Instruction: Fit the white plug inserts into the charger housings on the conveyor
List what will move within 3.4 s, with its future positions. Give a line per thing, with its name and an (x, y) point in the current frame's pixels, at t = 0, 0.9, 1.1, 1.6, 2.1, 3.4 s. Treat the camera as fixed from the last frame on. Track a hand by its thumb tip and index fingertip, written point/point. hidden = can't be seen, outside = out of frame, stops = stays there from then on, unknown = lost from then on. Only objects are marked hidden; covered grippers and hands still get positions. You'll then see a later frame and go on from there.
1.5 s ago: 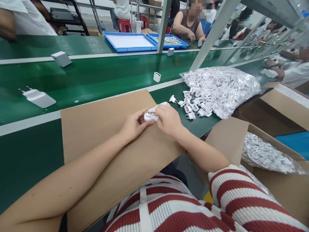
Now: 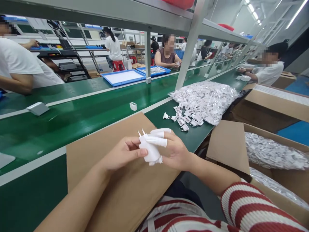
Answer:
white charger housing: (152, 152) (99, 115) (94, 116) (87, 125) stops
white charger housing: (133, 106) (133, 106) (133, 106) (123, 111) (146, 133) (135, 141)
white two-pin plug insert: (144, 139) (96, 113) (92, 113) (82, 123) stops
white two-pin plug insert: hidden (164, 117) (164, 120) (162, 129) (163, 138) (148, 135)
left hand: (149, 152)/(152, 152) (105, 115)/(96, 119) (101, 117)/(86, 115) (116, 116)/(114, 114) (141, 134)/(137, 131) (151, 141)/(149, 133)
right hand: (151, 159)/(145, 138) (167, 119)/(162, 116) (167, 123)/(161, 117) (164, 132)/(161, 127) (165, 140)/(160, 137) (157, 137)/(151, 139)

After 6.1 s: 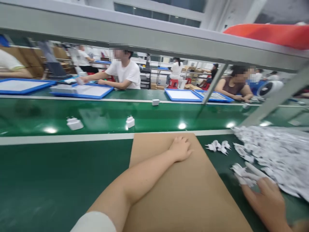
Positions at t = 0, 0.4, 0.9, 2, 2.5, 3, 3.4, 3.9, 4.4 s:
left hand: (193, 150)/(190, 145) (191, 145)/(189, 139) stops

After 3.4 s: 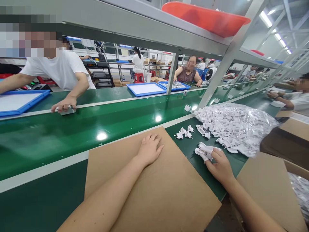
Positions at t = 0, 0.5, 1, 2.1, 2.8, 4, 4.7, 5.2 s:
white charger housing: (188, 108) (188, 108) (188, 108) (188, 108) (188, 108) (188, 108) (188, 108) (201, 147)
white two-pin plug insert: (199, 150) (199, 150) (200, 150) (200, 150) (200, 150) (201, 150) (229, 147) (255, 153)
right hand: (207, 155)/(202, 150) (208, 156)/(202, 151) (207, 156)/(202, 151) (208, 156)/(203, 151) (206, 155)/(202, 150) (206, 155)/(202, 150) (208, 153)/(208, 147) (212, 148)/(212, 144)

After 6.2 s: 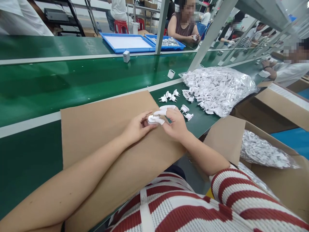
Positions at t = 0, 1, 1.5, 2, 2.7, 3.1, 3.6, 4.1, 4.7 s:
white charger housing: (152, 121) (114, 86) (45, 91) (45, 91) (45, 91) (45, 91) (45, 91) (45, 91) hidden
white charger housing: (171, 74) (171, 74) (171, 74) (171, 74) (171, 74) (171, 74) (134, 83) (156, 125) (157, 125)
white two-pin plug insert: (153, 118) (111, 81) (86, 79) (39, 74) (39, 74) (39, 74) (39, 74) hidden hidden
white two-pin plug insert: hidden hidden (170, 100) (153, 136) (155, 135) (159, 136) (172, 126) (170, 122) (159, 122)
left hand: (157, 126)/(154, 113) (117, 91)/(112, 89) (113, 89)/(100, 78) (151, 124)/(153, 117) (140, 113)/(141, 107) (126, 89)/(130, 74) (138, 88)/(135, 84) (163, 129)/(160, 121) (161, 130)/(158, 116)
right hand: (159, 119)/(154, 117) (162, 110)/(159, 103) (164, 108)/(164, 106) (157, 136)/(154, 132) (155, 138)/(153, 134) (157, 141)/(153, 138) (167, 129)/(165, 127) (169, 123)/(167, 118) (162, 123)/(156, 119)

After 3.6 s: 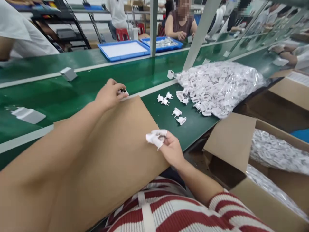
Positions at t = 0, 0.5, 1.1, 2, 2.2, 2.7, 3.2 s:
white charger housing: (123, 92) (138, 137) (136, 137) (108, 103) (96, 97) (87, 93) (87, 93)
white charger housing: (171, 75) (171, 75) (171, 75) (171, 75) (171, 75) (171, 75) (138, 90)
white two-pin plug insert: (152, 138) (149, 134) (138, 134) (105, 100) (93, 94) (82, 89) (82, 89)
white two-pin plug insert: hidden hidden hidden hidden (164, 101) (149, 132) (148, 129)
left hand: (127, 96)/(125, 92) (149, 138)/(149, 129) (148, 139)/(147, 124) (115, 103)/(111, 100) (101, 97)/(95, 96) (133, 90)/(129, 75) (139, 94)/(137, 89)
right hand: (151, 140)/(153, 135) (153, 132)/(153, 127) (148, 132)/(142, 128) (167, 110)/(165, 100) (170, 106)/(165, 101) (154, 139)/(147, 135) (150, 131)/(147, 128)

